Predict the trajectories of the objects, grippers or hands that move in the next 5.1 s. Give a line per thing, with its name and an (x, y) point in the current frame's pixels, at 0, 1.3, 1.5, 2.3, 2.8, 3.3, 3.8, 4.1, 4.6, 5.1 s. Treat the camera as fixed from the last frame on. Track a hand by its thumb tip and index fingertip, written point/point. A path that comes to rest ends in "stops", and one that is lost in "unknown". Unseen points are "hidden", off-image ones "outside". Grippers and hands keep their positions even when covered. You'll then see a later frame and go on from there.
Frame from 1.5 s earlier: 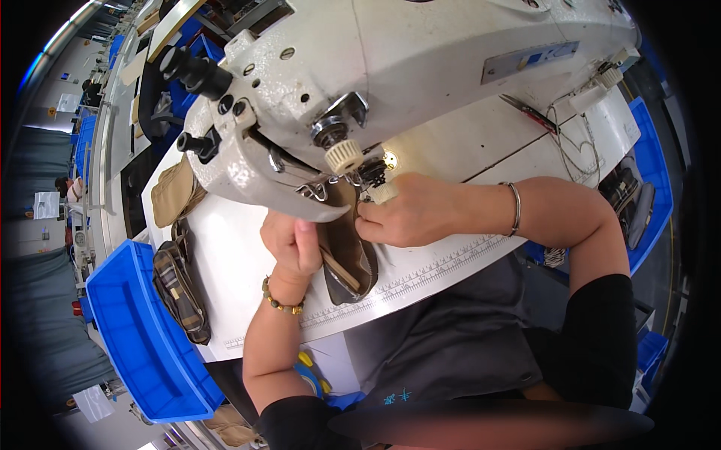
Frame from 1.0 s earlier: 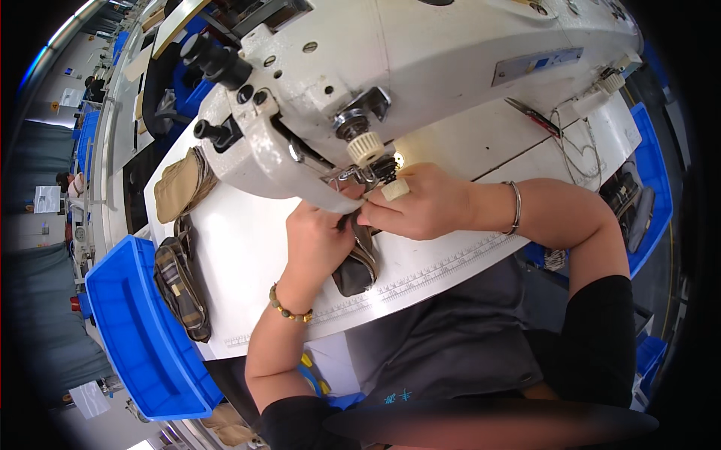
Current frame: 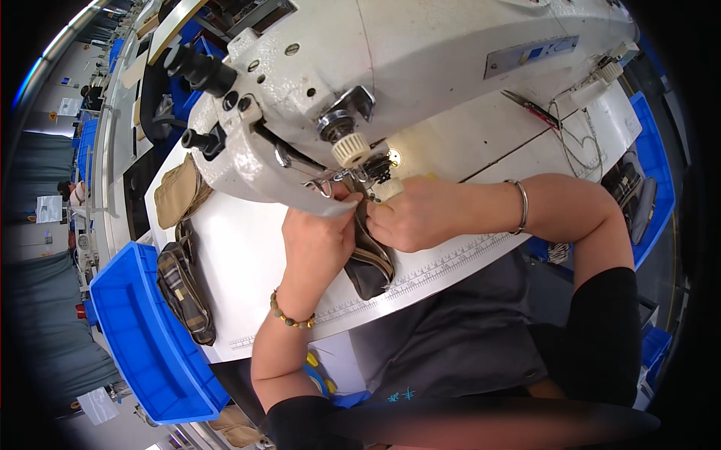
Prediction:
plaid pouch with tan lining: (366, 250) (367, 236) (368, 237) (349, 208) (349, 207) (353, 203) (355, 210) (349, 199) (350, 214) (349, 215)
left hand: (347, 212)/(358, 198) (361, 226)/(372, 216) (360, 220)/(371, 210) (361, 253)/(362, 223) (367, 242)/(370, 228) (372, 238)/(376, 231) (356, 205)/(356, 194) (340, 216)/(340, 198) (347, 219)/(345, 205) (339, 217)/(343, 205)
right hand: (389, 230)/(390, 222) (409, 249)/(399, 234) (408, 243)/(403, 229) (396, 244)/(389, 229) (408, 252)/(395, 237) (411, 259)/(396, 243) (391, 225)/(385, 214) (393, 223)/(393, 215) (393, 228)/(382, 218) (386, 230)/(379, 222)

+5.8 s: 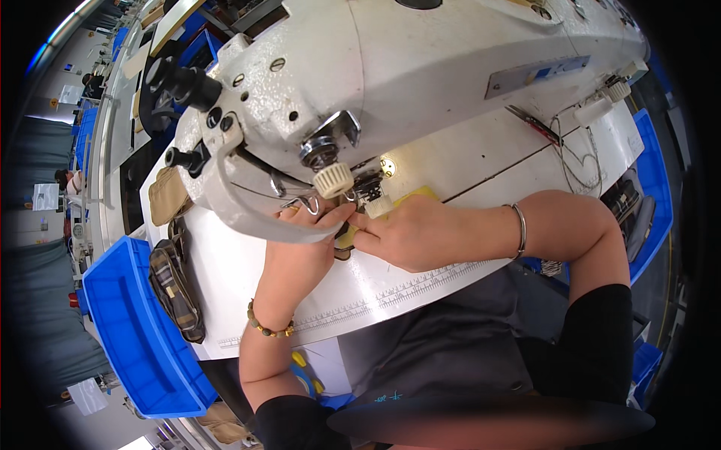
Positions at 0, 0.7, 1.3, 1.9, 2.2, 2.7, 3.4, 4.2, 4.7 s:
plaid pouch with tan lining: (341, 225) (344, 219) (342, 207) hidden hidden hidden (333, 202) (340, 202) (339, 196)
left hand: (330, 225)/(348, 203) (336, 217)/(348, 205) (332, 212)/(337, 201) (314, 215)/(331, 192) (317, 211)/(326, 192) (329, 215)/(330, 202) (327, 208)/(329, 193) (329, 207)/(335, 189) (327, 212)/(335, 190)
right hand: (383, 245)/(375, 237) (377, 236)/(378, 230) (378, 222)/(378, 219) (379, 200)/(385, 194) (377, 194)/(347, 183) (375, 191)/(358, 183) (356, 194)/(368, 192) (359, 189)/(358, 187) (354, 184)/(354, 184)

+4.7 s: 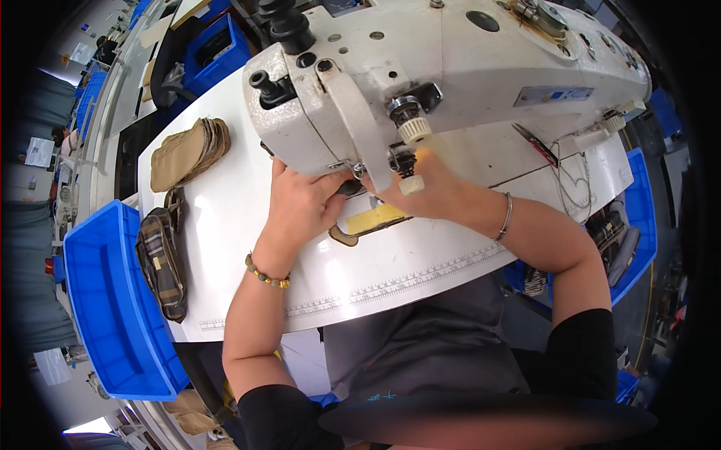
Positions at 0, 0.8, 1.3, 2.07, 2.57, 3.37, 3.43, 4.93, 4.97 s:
plaid pouch with tan lining: (349, 187) hidden hidden hidden (289, 201) (274, 193) (272, 194) (548, 217) (583, 205)
left hand: (335, 201)/(348, 180) (334, 203)/(356, 186) (341, 196)/(356, 183) (344, 204)/(353, 188) (350, 200)/(356, 183) (349, 191)/(354, 178) (348, 191)/(353, 178) (397, 305)/(403, 300) (378, 289)/(380, 281)
right hand: (365, 178)/(364, 178) (377, 203)/(388, 194) (386, 194)/(374, 184) (393, 200)/(395, 198) (396, 196)/(402, 193) (387, 198)/(375, 187) (386, 197)/(370, 185) (569, 262)/(568, 249) (602, 260)/(602, 247)

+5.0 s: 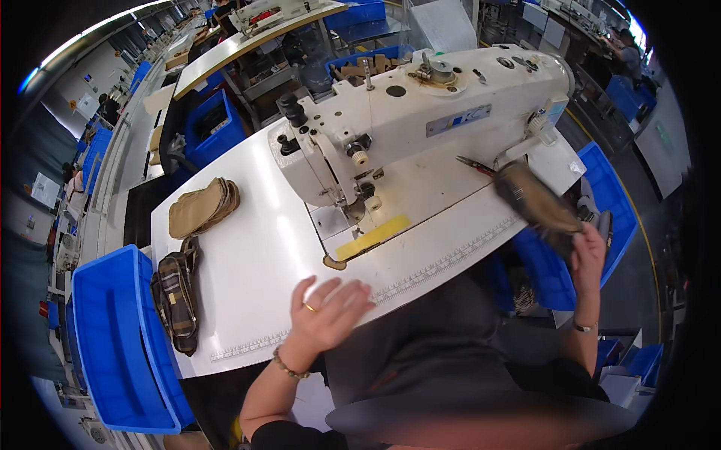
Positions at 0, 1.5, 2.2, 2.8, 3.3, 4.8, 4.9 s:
tan fabric piece: (195, 209) (318, 256) (320, 245) stops
plaid pouch with strap and tan label: (177, 297) (177, 297) (177, 291) (229, 279) (317, 255) (356, 298) (340, 303)
left hand: (368, 303)/(368, 290) (315, 260)/(309, 252) (170, 287)/(154, 281) (207, 262)/(208, 247) (287, 256)/(291, 238) (340, 270)/(344, 265) (331, 263)/(339, 263)
right hand: (567, 242)/(565, 232) (365, 273)/(343, 250) (363, 260)/(345, 236) (364, 264)/(349, 240) (374, 291)/(350, 277) (359, 265)/(370, 275) (361, 275)/(370, 281)

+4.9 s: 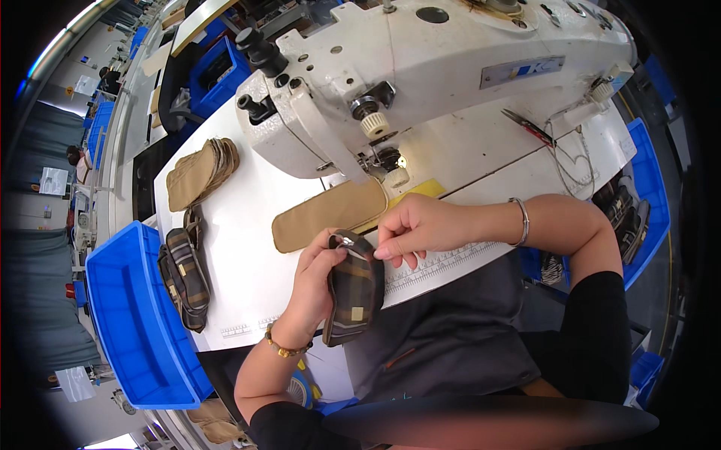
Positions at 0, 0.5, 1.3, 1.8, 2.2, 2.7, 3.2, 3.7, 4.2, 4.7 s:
tan fabric piece: (330, 214) (310, 220) (281, 229) (280, 231) (280, 230) (280, 230) (275, 223) (276, 208) (270, 214) (273, 201)
plaid pouch with strap and tan label: (354, 286) (326, 250) (338, 236) (344, 239) (347, 237) (348, 237) (334, 220) (331, 210) (338, 203) (304, 212)
left hand: (344, 238)/(354, 236) (350, 198)/(350, 206) (359, 197)/(357, 196) (362, 204)/(359, 195) (360, 200)/(356, 193) (361, 201)/(351, 194) (348, 171)/(340, 167) (345, 167)/(342, 152) (336, 191)/(337, 174) (338, 198)/(349, 175)
right hand: (379, 254)/(390, 260) (395, 228)/(372, 216) (386, 225)/(370, 215) (395, 239)/(384, 224) (399, 239)/(387, 222) (398, 241)/(388, 224) (393, 207)/(392, 200) (392, 199)/(391, 195) (392, 198)/(392, 190) (385, 190)/(385, 182)

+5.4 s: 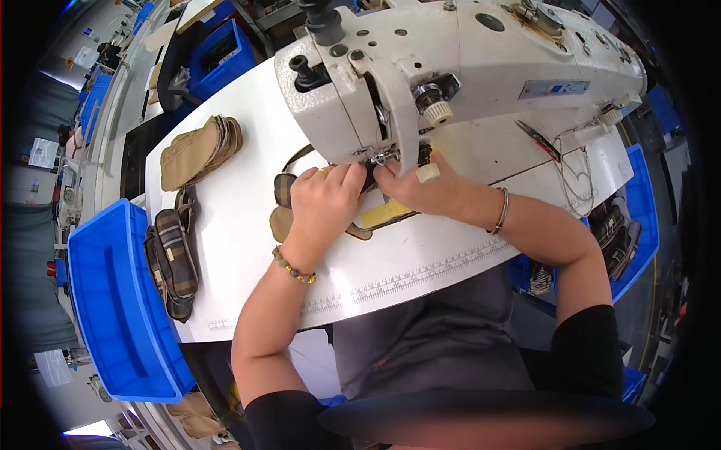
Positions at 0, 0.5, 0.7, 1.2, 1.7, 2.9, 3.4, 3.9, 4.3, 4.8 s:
tan fabric piece: (283, 222) (269, 204) (273, 193) (274, 191) (274, 198) (341, 233) (377, 270) (388, 271) (386, 265) (383, 262)
plaid pouch with strap and tan label: (315, 189) (320, 205) (316, 202) (318, 203) (313, 206) (352, 246) (352, 246) (361, 241) (359, 234) (356, 215)
left hand: (352, 182)/(352, 185) (364, 191)/(355, 175) (364, 188)/(360, 174) (359, 187)/(357, 175) (359, 183)/(355, 174) (353, 184)/(346, 173) (335, 185)/(340, 174) (351, 204)/(368, 191) (347, 200)/(359, 180) (359, 248)/(380, 222)
right hand: (396, 176)/(392, 170) (388, 188)/(384, 182) (397, 198)/(398, 192) (405, 191)/(411, 186) (404, 202)/(410, 201) (403, 246)/(400, 236) (392, 234)/(397, 226) (405, 245)/(391, 221) (401, 238)/(388, 213) (403, 238)/(400, 222)

